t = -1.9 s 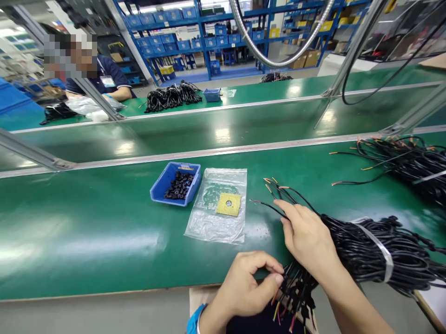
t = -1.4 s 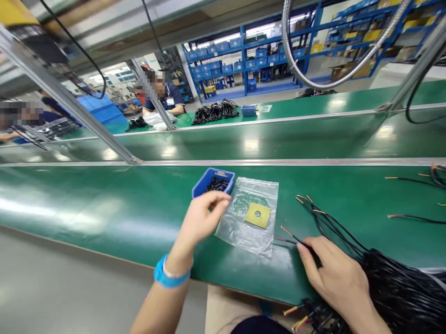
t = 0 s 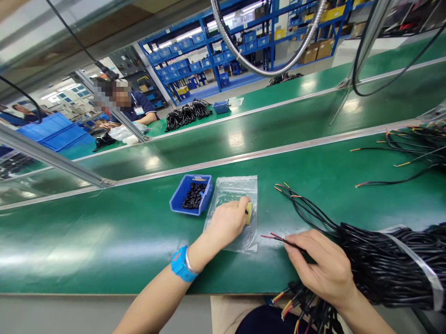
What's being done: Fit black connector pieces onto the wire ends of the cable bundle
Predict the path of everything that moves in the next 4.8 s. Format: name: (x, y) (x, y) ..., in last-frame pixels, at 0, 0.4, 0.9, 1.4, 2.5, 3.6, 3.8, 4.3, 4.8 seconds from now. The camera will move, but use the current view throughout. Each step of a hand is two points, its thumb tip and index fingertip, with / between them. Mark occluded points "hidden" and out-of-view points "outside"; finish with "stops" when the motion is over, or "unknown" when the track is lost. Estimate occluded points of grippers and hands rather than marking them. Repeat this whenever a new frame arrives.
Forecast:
small black connector: (247, 212) (253, 225) (258, 242) (258, 244) (277, 257) (283, 260) stops
black cable with colored wire ends: (291, 244) (295, 246) (285, 245) (283, 246) (286, 258) (288, 259) (289, 259) (291, 260) (292, 261)
left hand: (243, 215)/(249, 205) (253, 227)/(253, 216) (259, 244)/(256, 237) (258, 245)/(255, 238) (282, 259)/(281, 257) (296, 257)/(289, 267) (293, 269)/(283, 266) (286, 262)/(284, 263) (291, 265)/(292, 270)
right hand: (290, 244)/(286, 243) (296, 247)/(290, 241) (290, 247)/(282, 245) (290, 249)/(280, 246) (292, 257)/(287, 263) unknown

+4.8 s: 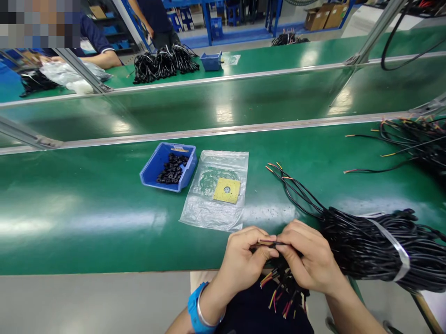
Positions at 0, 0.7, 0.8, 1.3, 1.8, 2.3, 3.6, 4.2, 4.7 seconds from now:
small black connector: hidden hidden hidden hidden hidden hidden (175, 164) (234, 191) (245, 225)
black cable with colored wire ends: (279, 244) (280, 242) (280, 238) (282, 243) (282, 244) (291, 288) hidden hidden hidden
black cable with colored wire ends: hidden hidden hidden hidden hidden (278, 221) (262, 230) (274, 226) (281, 230)
left hand: (277, 247)/(278, 252) (279, 247)/(280, 251) (279, 250)/(279, 241) (266, 244)/(263, 231) (266, 243)/(261, 235) (284, 307)/(299, 292) (176, 166)/(176, 162) (231, 195)/(241, 185) (247, 227)/(244, 218)
right hand: (282, 243)/(275, 247) (282, 240)/(275, 246) (282, 239)/(276, 245) (282, 243)/(279, 248) (281, 244)/(275, 248) (275, 224)/(271, 222) (260, 230)/(258, 232) (271, 227)/(265, 224) (280, 231)/(273, 229)

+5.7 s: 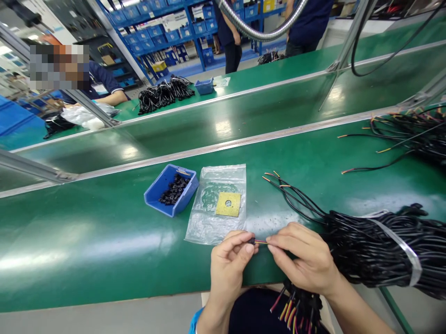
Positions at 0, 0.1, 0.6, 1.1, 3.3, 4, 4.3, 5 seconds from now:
small black connector: (252, 241) (251, 241) (263, 249) (265, 245) (277, 257) (279, 253) (278, 253) (282, 271)
black cable with colored wire ends: (270, 244) (270, 244) (269, 248) (274, 245) (280, 257) (283, 253) (284, 252) (288, 268)
left hand: (254, 245)/(251, 236) (254, 245)/(252, 236) (267, 255)/(264, 242) (269, 250)/(266, 240) (286, 262)/(280, 261) (285, 258)/(284, 253) (274, 259)/(266, 238) (267, 251)/(271, 244)
right hand: (273, 245)/(267, 246) (274, 246)/(268, 246) (271, 249)/(265, 249) (282, 246)/(277, 247) (285, 250)/(284, 264) (288, 249)/(283, 258) (287, 249)/(284, 256) (291, 260)/(292, 271)

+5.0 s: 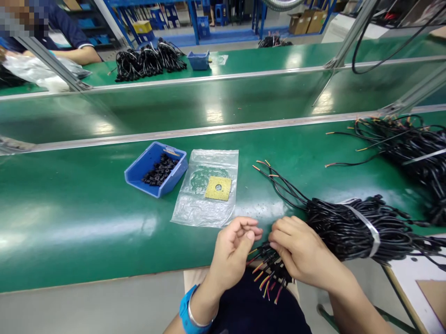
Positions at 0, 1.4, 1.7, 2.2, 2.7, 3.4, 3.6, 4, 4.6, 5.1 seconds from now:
small black connector: hidden hidden hidden hidden (162, 158) (207, 183) (225, 185) (230, 185) (244, 221) (254, 224)
black cable with colored wire ends: hidden (256, 227) (256, 233) (254, 229) (255, 224) (255, 223) (257, 223) (267, 218) (263, 218) (260, 224)
left hand: (254, 231)/(258, 225) (257, 236)/(249, 221) (254, 227)/(258, 238) (159, 165)/(167, 164) (161, 156)/(162, 157) (208, 185)/(210, 182) (222, 190)/(230, 182) (225, 190)/(236, 179) (246, 224)/(239, 217) (256, 228)/(251, 220)
right hand: (274, 239)/(274, 249) (260, 227)/(249, 218) (261, 234)/(259, 240) (259, 232)/(253, 227) (260, 227)/(255, 223) (261, 222)/(257, 223) (261, 222)/(258, 224) (270, 220)/(261, 215) (270, 221)/(264, 219) (269, 224)/(260, 223)

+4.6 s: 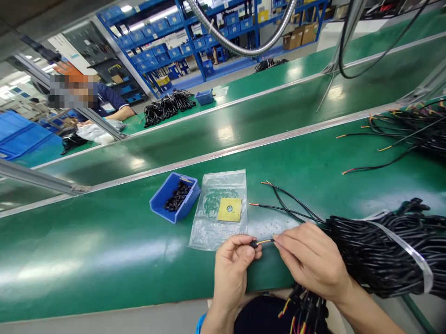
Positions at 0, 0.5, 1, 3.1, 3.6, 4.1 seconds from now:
small black connector: (254, 244) (265, 247) (273, 250) hidden (277, 258) (282, 267)
black cable with colored wire ends: (273, 240) (272, 247) (279, 252) hidden (281, 259) (286, 267)
left hand: (255, 248)/(250, 240) (267, 253)/(262, 243) (276, 254)/(273, 244) unknown
right hand: (282, 243)/(274, 242) (281, 247)/(270, 246) (287, 250)/(279, 254) unknown

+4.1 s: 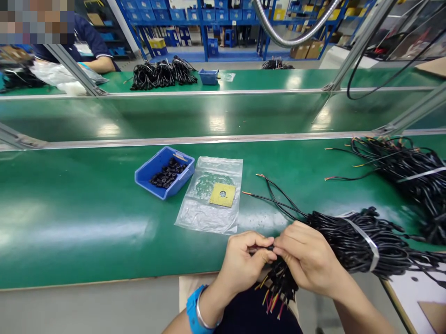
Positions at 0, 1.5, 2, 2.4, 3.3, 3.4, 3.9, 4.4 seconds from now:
small black connector: hidden hidden hidden hidden (187, 163) (196, 172) (224, 190) (233, 194)
black cable with colored wire ends: (274, 248) (281, 255) hidden hidden hidden hidden hidden hidden
black cable with colored wire ends: (268, 199) (268, 199) (261, 211) (255, 224) (261, 223) (263, 225) (263, 224) (265, 222)
left hand: (277, 252)/(275, 250) (279, 261)/(287, 270) (279, 274)/(283, 274) (187, 191)/(193, 191) (190, 166)/(184, 161) (200, 174)/(196, 168) (223, 192)/(231, 185) (229, 199)/(240, 190)
right hand: (281, 244)/(282, 260) (285, 240)/(276, 240) (270, 211)/(264, 207) (260, 225)/(258, 227) (262, 226)/(259, 226) (265, 227)/(260, 224) (267, 226)/(260, 225) (272, 225)/(265, 222)

